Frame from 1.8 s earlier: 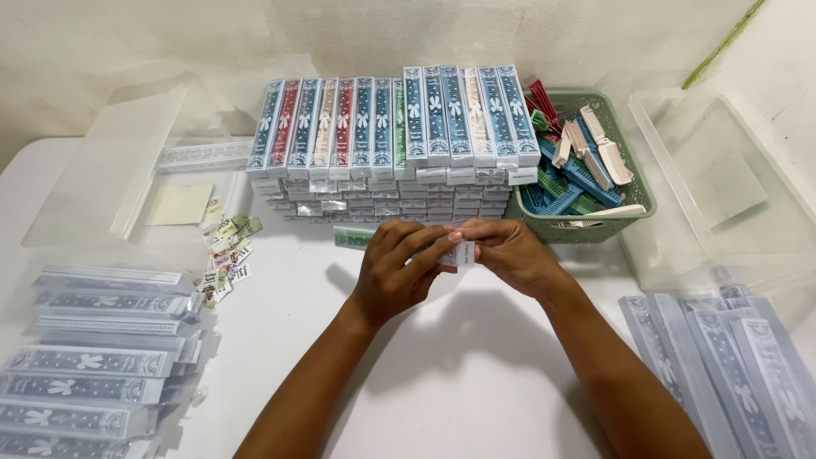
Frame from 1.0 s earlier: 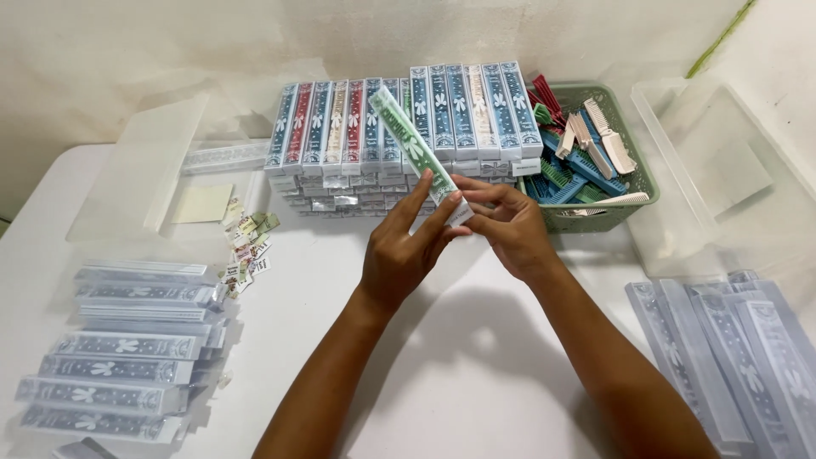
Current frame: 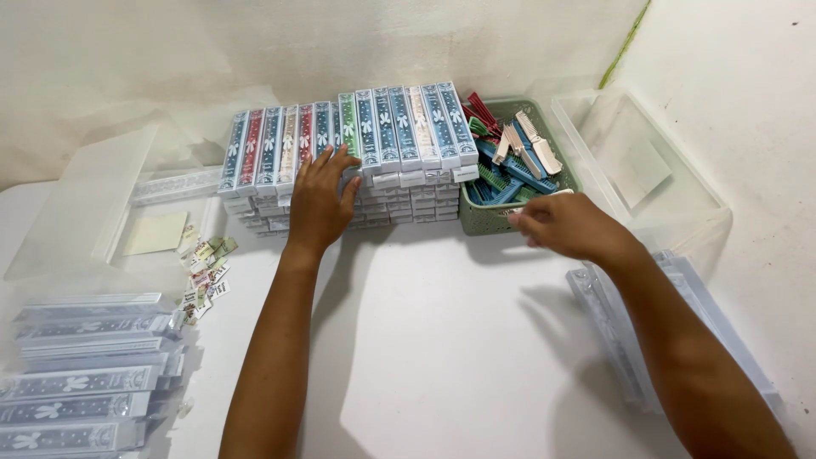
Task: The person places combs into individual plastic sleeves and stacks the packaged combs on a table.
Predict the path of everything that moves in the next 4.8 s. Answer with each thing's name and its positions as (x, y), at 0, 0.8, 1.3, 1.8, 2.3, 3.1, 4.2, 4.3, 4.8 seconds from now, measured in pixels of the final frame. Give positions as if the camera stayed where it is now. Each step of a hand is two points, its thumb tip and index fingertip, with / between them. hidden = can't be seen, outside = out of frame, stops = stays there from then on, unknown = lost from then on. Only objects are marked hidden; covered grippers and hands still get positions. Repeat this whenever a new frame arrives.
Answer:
bunch of empty plastic sleeves: (627, 329) (636, 333) (566, 325) (441, 295) (451, 290) (413, 283) (411, 290) stops
clear printed plastic sleeve: hidden hidden hidden hidden (378, 302) (379, 263) (365, 243) stops
left hand: (358, 179)/(356, 165) (358, 183)/(358, 167) (358, 185)/(356, 168) (361, 191)/(357, 166) (371, 241)/(328, 229) (369, 235)/(348, 209) (403, 243)/(394, 221) (398, 238)/(393, 220) (390, 235)/(396, 222)
right hand: (510, 219)/(525, 234) (577, 304)/(616, 257) (511, 286)/(540, 252) (385, 262)/(433, 225) (432, 295)/(474, 244) (416, 236)/(444, 220) (426, 223)/(413, 226) (427, 224)/(415, 226) (425, 237)/(421, 227)

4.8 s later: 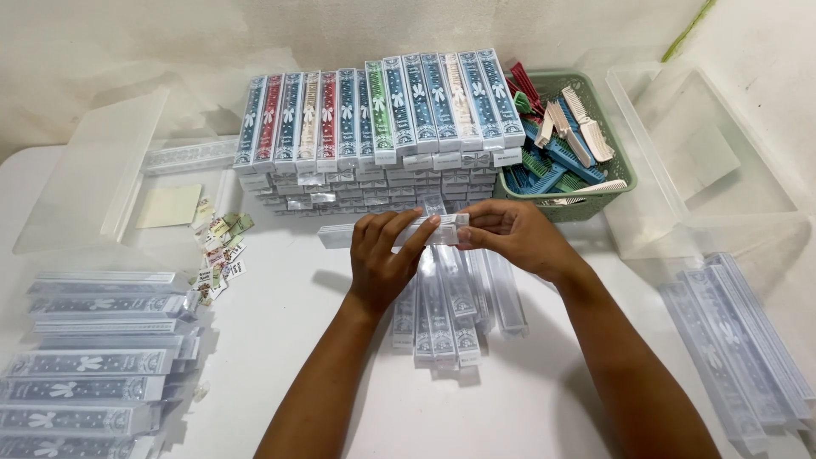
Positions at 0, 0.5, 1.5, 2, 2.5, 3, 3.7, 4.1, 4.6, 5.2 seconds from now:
clear printed plastic sleeve: (394, 232) (393, 230) (395, 235) (386, 229) (384, 228) (381, 226) (367, 222) (366, 222) (367, 226) (374, 231)
blue comb: hidden hidden hidden hidden (559, 158) (582, 125) (500, 182) (489, 189) (438, 202) (376, 230)
left hand: (425, 230)/(436, 217) (422, 226)/(434, 213) (441, 236)/(436, 206) (435, 227)/(431, 205) (431, 224)/(426, 203) (430, 223)/(424, 198) (404, 214)/(391, 192) (410, 217)/(398, 198) (419, 222)/(410, 201) (427, 229)/(423, 208)
right hand: (464, 233)/(459, 220) (465, 225)/(452, 216) (464, 222)/(452, 215) (467, 223)/(462, 199) (548, 167)/(569, 153) (564, 148)/(578, 135) (485, 185)/(477, 171) (475, 196)/(468, 181) (478, 193)/(484, 184) (450, 215)/(452, 209)

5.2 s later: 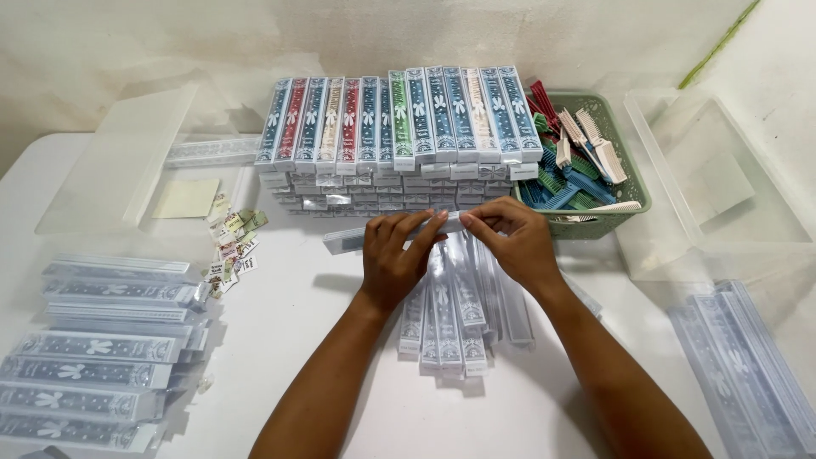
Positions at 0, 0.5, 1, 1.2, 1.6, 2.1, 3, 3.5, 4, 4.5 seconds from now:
clear printed plastic sleeve: (393, 232) (402, 231) (428, 228) (432, 230) (411, 212) (410, 214) (412, 226) (431, 204) (445, 168) (455, 132)
blue comb: (395, 232) (402, 231) (428, 228) (432, 230) (411, 212) (410, 214) (412, 226) (431, 203) (446, 168) (455, 132)
left hand: (445, 234)/(444, 213) (442, 230)/(443, 211) (446, 232)/(444, 208) (447, 235)/(434, 209) (419, 221)/(432, 198) (412, 218)/(425, 196) (426, 226)/(446, 214) (442, 233)/(446, 220) (468, 271)/(458, 233) (455, 223)/(448, 205)
right hand: (468, 222)/(470, 216) (464, 238)/(461, 221) (471, 222)/(481, 201) (472, 219)/(484, 194) (474, 220)/(472, 192) (479, 224)/(477, 202) (486, 224)/(473, 214) (491, 237)/(488, 228) (468, 263)/(467, 250) (475, 231)/(469, 218)

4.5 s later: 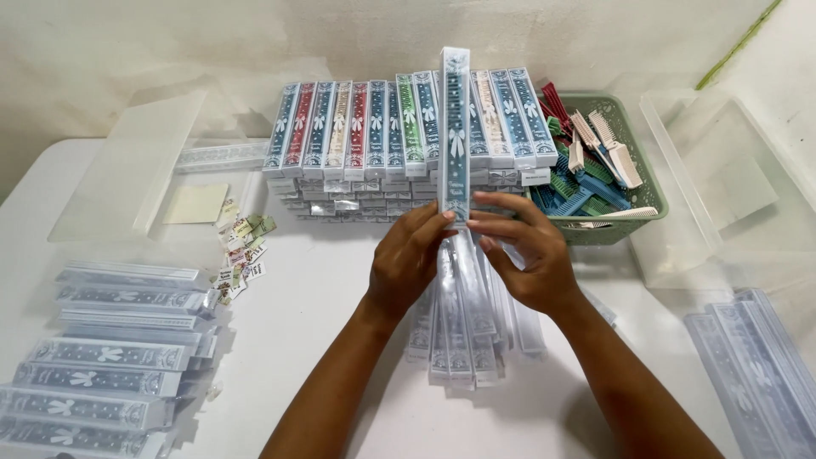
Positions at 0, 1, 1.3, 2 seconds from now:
clear printed plastic sleeve: (455, 140) (391, 113) stops
blue comb: (455, 140) (391, 113) stops
left hand: (457, 231)/(449, 214) (390, 161)/(389, 149) (414, 174)/(394, 146) (411, 170)/(400, 142)
right hand: (478, 240)/(471, 227) (536, 170)/(546, 137) (533, 173)/(543, 142) (538, 171)/(562, 140)

